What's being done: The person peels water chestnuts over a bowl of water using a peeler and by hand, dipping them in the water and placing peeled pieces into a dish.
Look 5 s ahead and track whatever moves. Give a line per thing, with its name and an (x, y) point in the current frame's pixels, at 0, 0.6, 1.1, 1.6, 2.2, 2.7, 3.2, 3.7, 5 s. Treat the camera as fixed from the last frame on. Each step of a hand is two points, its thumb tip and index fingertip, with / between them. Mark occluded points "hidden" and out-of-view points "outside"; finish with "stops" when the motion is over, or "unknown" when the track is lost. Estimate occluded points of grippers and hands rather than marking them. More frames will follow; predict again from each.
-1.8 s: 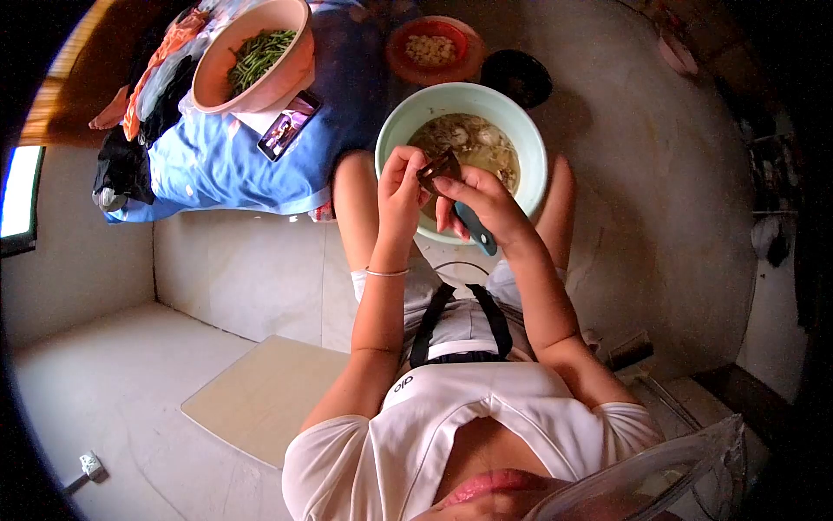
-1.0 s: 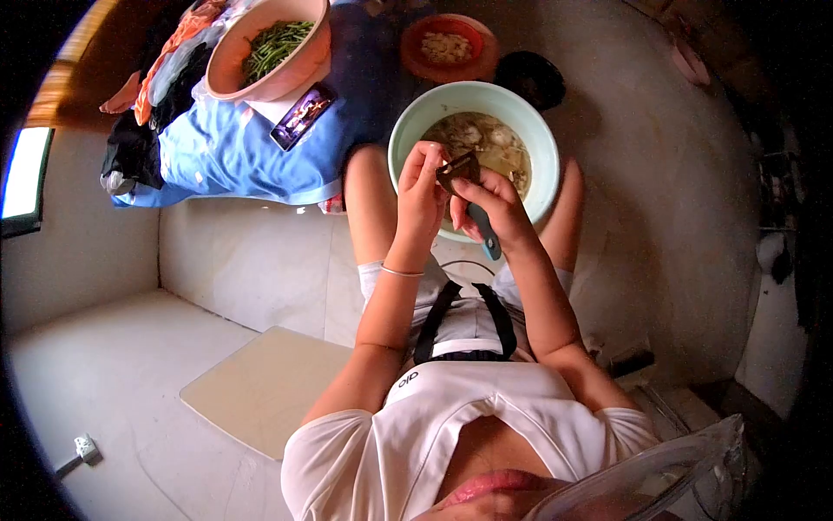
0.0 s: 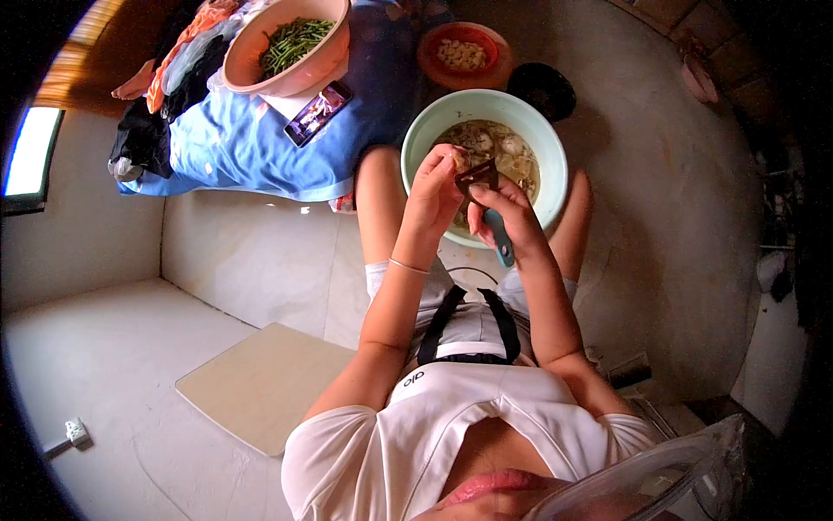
teal-handled metal peeler: (489, 208) (497, 209) (507, 198) (506, 190) (505, 178) (501, 179) (502, 176) (501, 178) (513, 188)
small pale water chestnut: (457, 155) (440, 152) (439, 156) (443, 155) (465, 159) (472, 163) (478, 161) (480, 167) (490, 171)
left hand: (444, 154)/(453, 148) (423, 143)/(432, 143) (424, 145)/(432, 141) (426, 145)/(434, 142) (452, 148)/(468, 150) (461, 152)/(470, 154) (469, 162)/(475, 159) (470, 173)/(471, 165) (470, 172)/(467, 165)
right hand: (478, 184)/(468, 188) (484, 178)/(475, 178) (494, 170)/(487, 158) (493, 190)/(498, 185) (477, 168)/(484, 154) (472, 173)/(477, 156) (482, 171)/(486, 154) (483, 175)/(485, 157) (502, 168)/(491, 165)

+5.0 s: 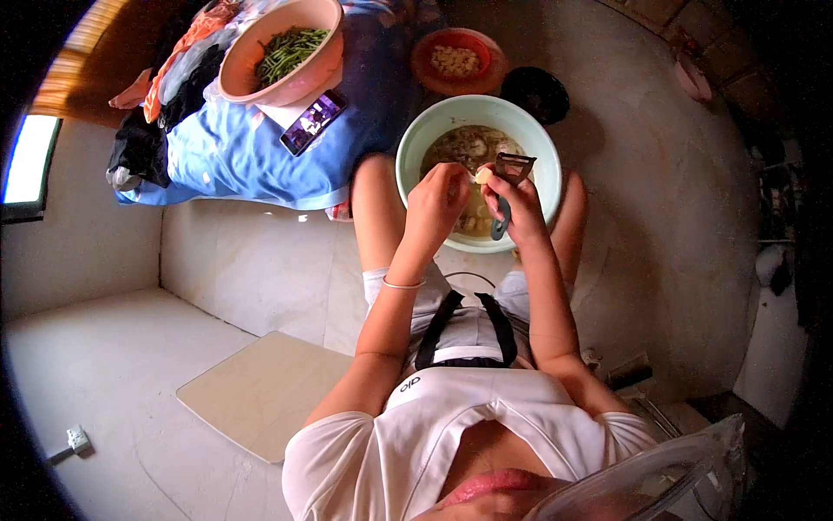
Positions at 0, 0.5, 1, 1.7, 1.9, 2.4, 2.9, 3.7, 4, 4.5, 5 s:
right hand: (494, 173)/(484, 170) (490, 175)/(476, 170) (483, 180)/(481, 176) (486, 179)/(479, 174) (484, 178)/(477, 170) (483, 179)/(481, 173) (499, 173)/(494, 166) (496, 175)/(489, 160) (495, 178)/(487, 165) (483, 185)/(481, 171) (481, 186)/(479, 172)

